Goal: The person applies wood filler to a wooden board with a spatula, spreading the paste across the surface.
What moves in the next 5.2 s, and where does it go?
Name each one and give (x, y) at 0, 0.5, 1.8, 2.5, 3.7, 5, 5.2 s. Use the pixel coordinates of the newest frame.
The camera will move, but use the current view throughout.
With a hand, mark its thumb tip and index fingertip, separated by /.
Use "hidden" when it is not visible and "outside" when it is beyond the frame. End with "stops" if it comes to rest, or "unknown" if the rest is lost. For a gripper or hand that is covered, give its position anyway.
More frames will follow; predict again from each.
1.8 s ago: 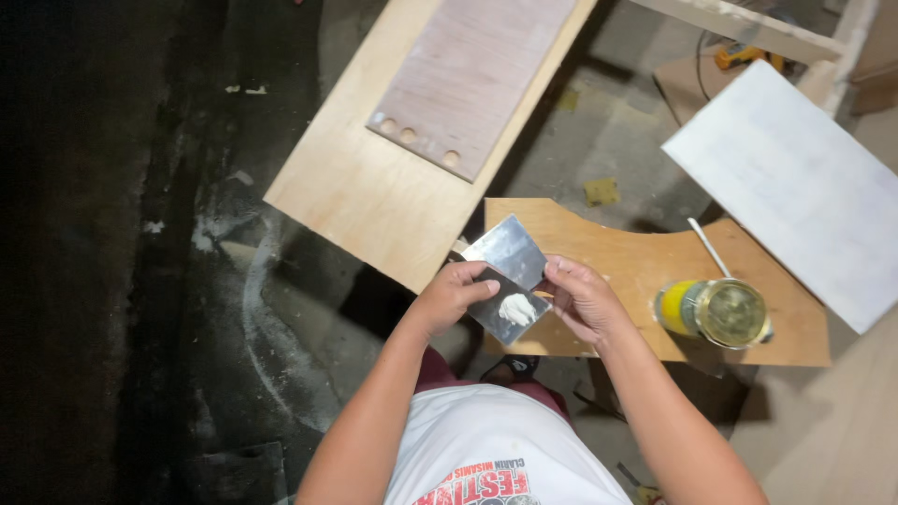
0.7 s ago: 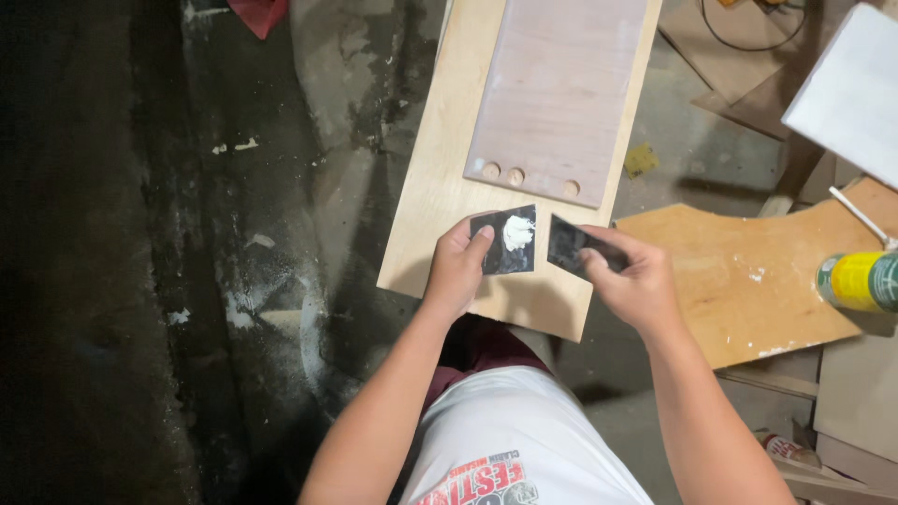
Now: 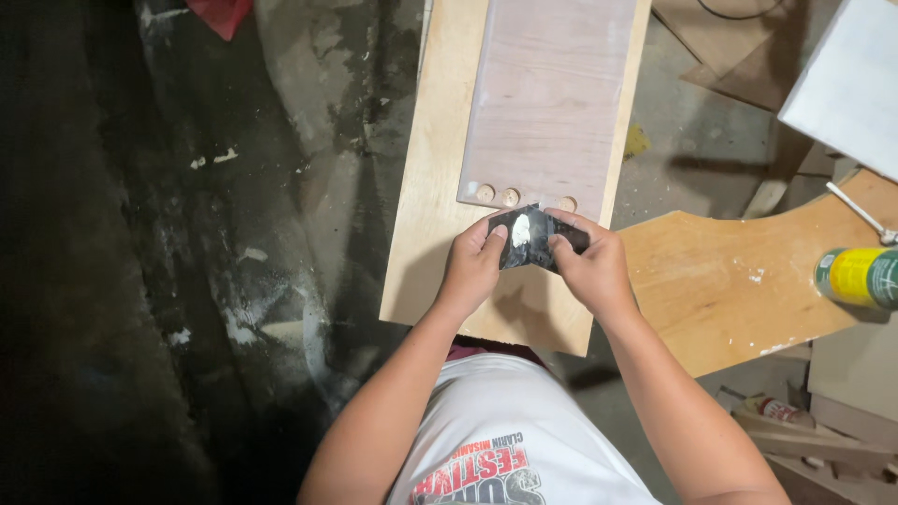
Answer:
flat metal scraper blade: (514, 236) (497, 205) (474, 156) (481, 157) (485, 169) (431, 161) (427, 162)
flat metal scraper blade: (558, 238) (509, 236) outside outside outside (492, 112) (491, 138)
left hand: (501, 225)/(517, 208) (476, 208)/(491, 196) (457, 140)/(471, 142) (467, 141)/(479, 151) (467, 149)/(484, 147) (411, 145)/(418, 142) (406, 146)/(412, 141)
right hand: (553, 239)/(546, 212) (513, 233)/(489, 215) outside outside outside (509, 120)/(486, 104) (502, 150)/(482, 130)

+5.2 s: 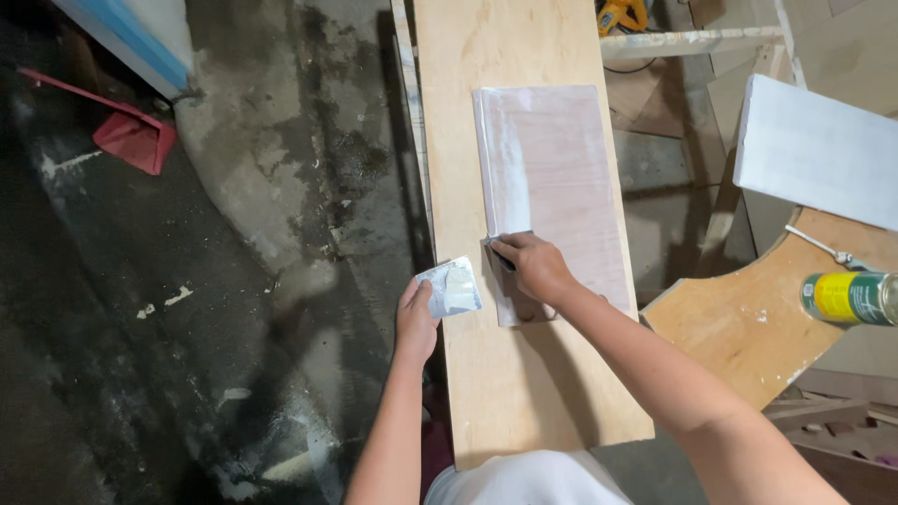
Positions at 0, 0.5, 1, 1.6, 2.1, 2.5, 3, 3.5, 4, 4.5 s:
flat metal scraper blade: (450, 288) (447, 290) (440, 302) (454, 294) (453, 287) (445, 241) (452, 230) (439, 254) (438, 285) (438, 287)
flat metal scraper blade: (505, 250) (508, 325) (576, 240) (496, 96) (506, 88) (471, 134) (493, 236) (520, 126) (484, 97) (489, 138)
left hand: (430, 280)/(428, 268) (424, 282)/(418, 274) (418, 292)/(409, 289) (429, 286)/(422, 284) (429, 278)/(424, 276) (413, 235)/(410, 239) (428, 227)/(431, 215) (407, 256)/(410, 247) (406, 284)/(398, 284) (410, 284)/(412, 280)
right hand: (519, 259)/(493, 244) (520, 336)/(499, 325) (575, 233)/(581, 236) (511, 94)/(495, 100) (506, 83)/(504, 75) (474, 136)/(466, 121) (503, 261)/(476, 249) (537, 139)/(510, 116) (510, 86)/(482, 95) (499, 139)/(499, 143)

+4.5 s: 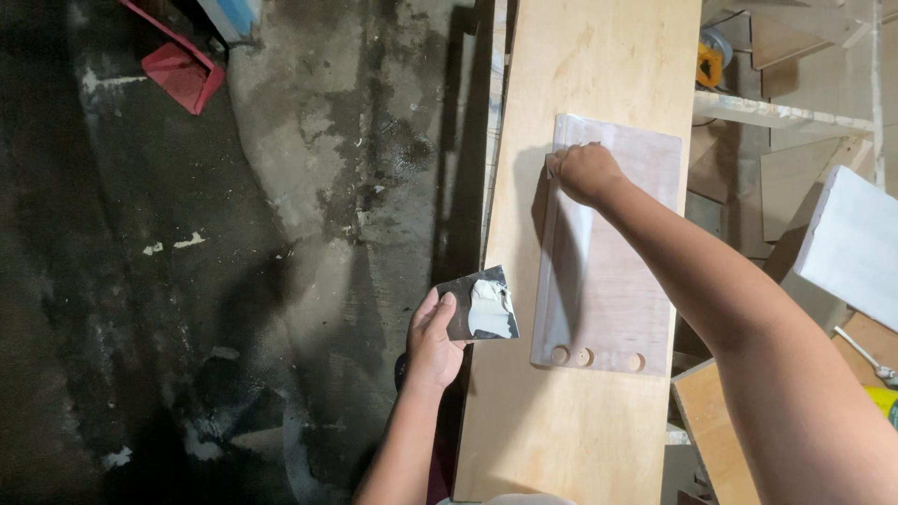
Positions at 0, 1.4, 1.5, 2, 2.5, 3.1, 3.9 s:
flat metal scraper blade: (477, 306) (487, 345) (487, 350) (475, 361) (476, 350) (471, 364) (530, 350)
flat metal scraper blade: (554, 163) (594, 322) (585, 297) (557, 186) (552, 339) (553, 271) (595, 380)
left hand: (449, 296)/(451, 293) (469, 337)/(471, 328) (470, 341)/(472, 330) (455, 353)/(456, 343) (460, 342)/(460, 331) (454, 356)/(457, 344) (512, 341)/(521, 325)
right hand: (565, 167)/(562, 170) (596, 327)/(590, 313) (586, 303)/(580, 289) (571, 196)/(548, 183) (547, 360)/(529, 343) (548, 287)/(543, 284) (614, 386)/(596, 360)

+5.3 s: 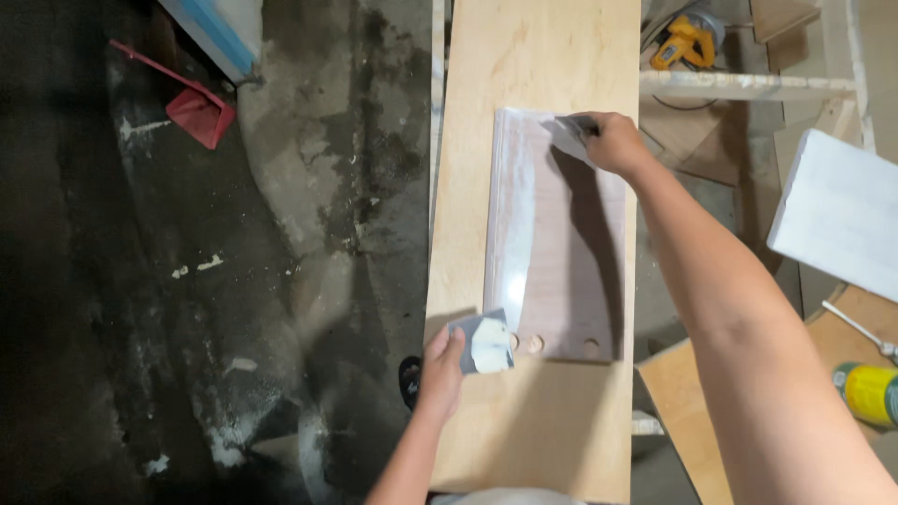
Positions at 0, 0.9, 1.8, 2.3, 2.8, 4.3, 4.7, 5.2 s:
flat metal scraper blade: (483, 342) (496, 353) (495, 358) (485, 355) (467, 346) (492, 342) (485, 338) (488, 328)
flat metal scraper blade: (571, 136) (545, 112) (541, 139) (536, 193) (531, 267) (610, 203) (573, 117) (562, 119)
left hand: (460, 330)/(473, 324) (476, 339)/(492, 334) (475, 345)/(486, 336) (465, 343)/(478, 336) (449, 333)/(446, 320) (475, 328)/(475, 315) (464, 326)/(478, 322) (468, 315)/(480, 310)
right hand: (595, 136)/(568, 121) (566, 118)/(540, 111) (570, 154)/(531, 138) (564, 206)/(526, 189) (556, 282)/(525, 264) (606, 211)/(607, 191) (604, 136)/(564, 115) (591, 133)/(558, 116)

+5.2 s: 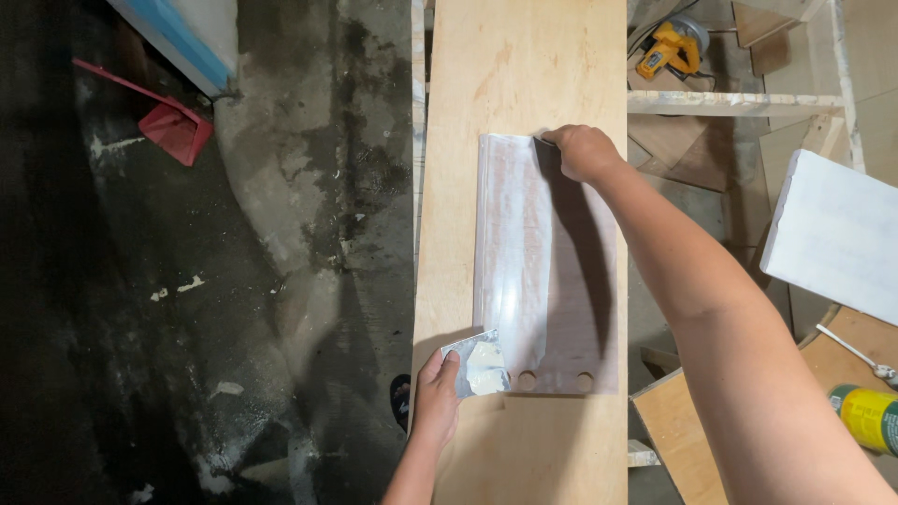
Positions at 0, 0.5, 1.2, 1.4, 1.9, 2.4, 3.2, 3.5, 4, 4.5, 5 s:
flat metal scraper blade: (476, 365) (461, 366) (457, 365) (457, 365) (466, 365) (479, 388) (462, 403) (452, 409) (471, 396) (477, 390) (467, 363)
flat metal scraper blade: (547, 140) (557, 143) (551, 135) (548, 139) (548, 180) (542, 264) (539, 384) (566, 395) (606, 304) (607, 189) (561, 162)
left hand: (454, 353)/(467, 345) (438, 357)/(452, 346) (432, 358)/(435, 347) (433, 356)/(438, 345) (444, 356)/(458, 349) (457, 376)/(471, 369) (443, 391)/(442, 370) (432, 403)/(431, 379) (451, 388)/(448, 367) (455, 378)/(468, 376) (444, 352)/(456, 344)
right hand: (577, 155)/(543, 137) (583, 154)/(575, 151) (577, 154)/(566, 152) (578, 158)/(546, 141) (577, 195)/(543, 178) (579, 278)/(536, 261) (559, 401)/(531, 380) (603, 422)/(568, 395) (601, 302)/(603, 290) (609, 189)/(606, 194) (583, 175)/(562, 147)

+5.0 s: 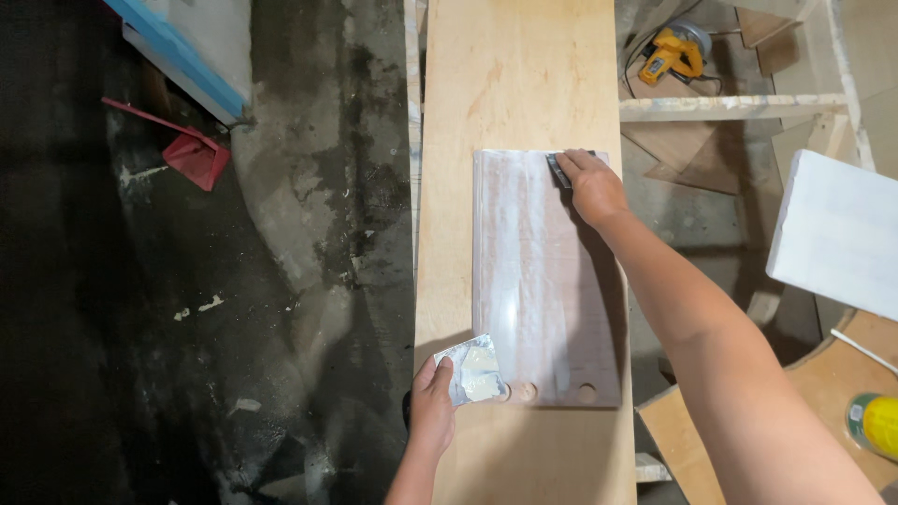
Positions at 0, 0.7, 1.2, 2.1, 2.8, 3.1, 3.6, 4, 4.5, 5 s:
flat metal scraper blade: (470, 370) (475, 366) (479, 366) (487, 369) (512, 375) (518, 370) (514, 357) (514, 352) (509, 362) (498, 359)
flat metal scraper blade: (560, 170) (573, 149) (551, 186) (589, 371) (556, 392) (554, 373) (535, 399) (530, 415) (617, 205) (576, 173)
left hand: (447, 359)/(459, 351) (452, 353)/(464, 346) (457, 355)/(472, 348) (467, 358)/(469, 339) (492, 365)/(500, 346) (504, 353)/(515, 333) (496, 348)/(505, 331) (484, 342)/(492, 326) (483, 348)/(489, 333) (470, 350)/(484, 344)
right hand: (582, 181)/(559, 154) (589, 167)/(579, 159) (578, 199)/(544, 184) (598, 385)/(570, 353) (568, 395)/(538, 371) (566, 372)/(540, 352) (563, 410)/(524, 393) (572, 432)/(530, 425) (639, 212)/(606, 188) (601, 185)/(572, 159)

